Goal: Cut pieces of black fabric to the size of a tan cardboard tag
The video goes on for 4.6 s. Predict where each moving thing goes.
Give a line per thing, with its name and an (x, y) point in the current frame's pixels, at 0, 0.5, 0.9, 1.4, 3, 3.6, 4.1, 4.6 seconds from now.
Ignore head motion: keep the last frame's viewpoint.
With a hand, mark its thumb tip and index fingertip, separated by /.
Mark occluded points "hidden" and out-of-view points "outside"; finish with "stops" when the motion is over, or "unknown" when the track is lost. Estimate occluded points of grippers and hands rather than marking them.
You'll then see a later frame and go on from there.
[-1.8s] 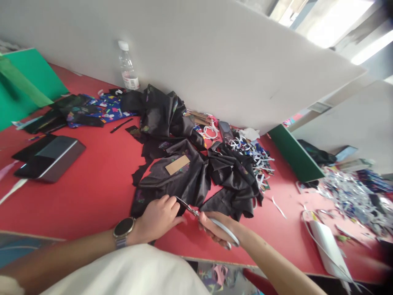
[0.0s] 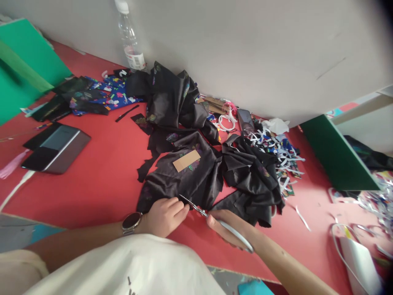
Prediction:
white-handled scissors: (214, 220) (213, 217) (212, 217) (210, 215) (201, 210) (201, 210) (203, 211) (206, 216)
left hand: (185, 209)/(188, 208) (186, 211)/(189, 208) (186, 210)/(189, 209) (187, 211)/(190, 210) (187, 212)/(190, 212) (163, 183)/(156, 176) (161, 181)/(159, 182) unknown
right hand: (204, 215)/(216, 230) (203, 215)/(212, 228) (202, 215)/(215, 227) (200, 214)/(213, 226) (191, 207)/(202, 220) (195, 203)/(200, 222) (196, 203)/(201, 222) (204, 203)/(205, 226)

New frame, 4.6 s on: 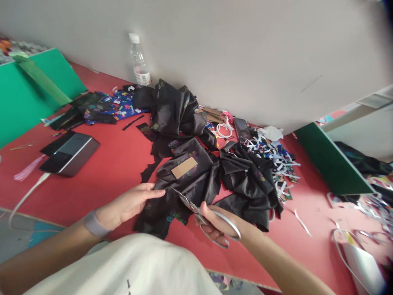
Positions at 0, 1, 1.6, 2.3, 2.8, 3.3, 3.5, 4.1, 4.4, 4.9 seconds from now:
white-handled scissors: (204, 216) (202, 214) hidden hidden hidden (199, 211) stops
right hand: (202, 202)/(204, 226) (194, 211)/(203, 224) unknown

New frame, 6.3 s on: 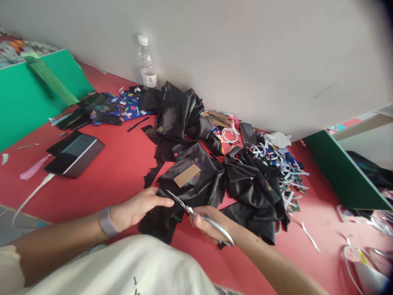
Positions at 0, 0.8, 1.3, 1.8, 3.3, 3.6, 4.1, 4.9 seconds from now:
white-handled scissors: (198, 216) (195, 214) (193, 212) (194, 210) (194, 209) (193, 209) (191, 208) (186, 204)
left hand: (176, 202)/(174, 201) (176, 204)/(176, 203) (177, 205)/(180, 201) (172, 192)/(175, 196) (171, 195)/(171, 195) stops
right hand: (191, 220)/(201, 227) (189, 214)/(196, 224) (186, 212)/(195, 222) (188, 210)/(193, 221) (186, 207)/(196, 221) (186, 208)/(191, 221) (183, 206)/(191, 219) (178, 203)/(187, 214)

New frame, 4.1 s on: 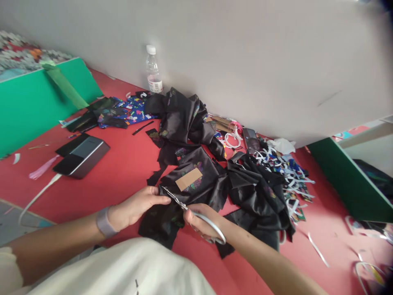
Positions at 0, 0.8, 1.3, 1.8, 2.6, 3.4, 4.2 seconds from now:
white-handled scissors: (192, 213) (188, 209) (185, 206) (182, 205) (182, 206) (183, 211) (220, 228)
black fabric offcut with thin tail: hidden hidden hidden hidden (161, 229) (160, 232) (127, 161)
left hand: (173, 200)/(174, 200) (174, 202)/(177, 199) (173, 203)/(181, 195) (175, 205)/(183, 197) (174, 211)/(177, 213) (163, 224)/(169, 223) (179, 184)/(173, 186)
right hand: (185, 211)/(192, 225) (180, 207)/(188, 219) (176, 204)/(184, 218) (173, 203)/(181, 216) (175, 203)/(179, 217) (174, 217)/(184, 222) (228, 232)/(221, 225)

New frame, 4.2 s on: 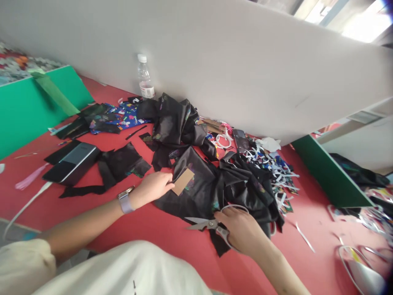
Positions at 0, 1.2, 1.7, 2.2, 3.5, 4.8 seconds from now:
white-handled scissors: (215, 225) (193, 186) (194, 184) (188, 194) (189, 191) (193, 189)
tan cardboard tag: (182, 182) (185, 192) (186, 192) (190, 182) (191, 179) (191, 178)
large black satin fabric: (195, 191) (190, 206) (190, 206) (193, 203) stops
left hand: (175, 185)/(168, 188) (180, 185)/(177, 189) (186, 186)/(188, 181) (184, 191)/(183, 193) (187, 184)/(179, 184) (189, 183)/(185, 181)
right hand: (223, 227)/(216, 222) (191, 189)/(196, 184) (192, 188)/(196, 183) (183, 201)/(189, 190) (187, 194)/(189, 186) (188, 193)/(193, 183)

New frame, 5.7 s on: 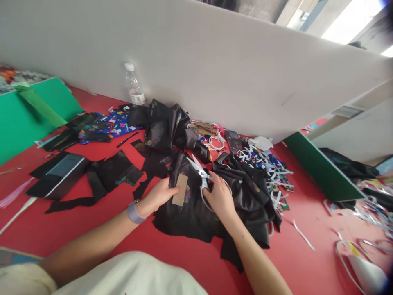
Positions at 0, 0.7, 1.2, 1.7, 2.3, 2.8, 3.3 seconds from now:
white-handled scissors: (204, 176) (208, 184) stops
right hand: (206, 187)/(208, 172) (230, 143)/(241, 144) (224, 137)/(240, 136) (225, 138)/(241, 136) (225, 138)/(241, 136) (237, 130)/(240, 135) (223, 165)/(222, 168)

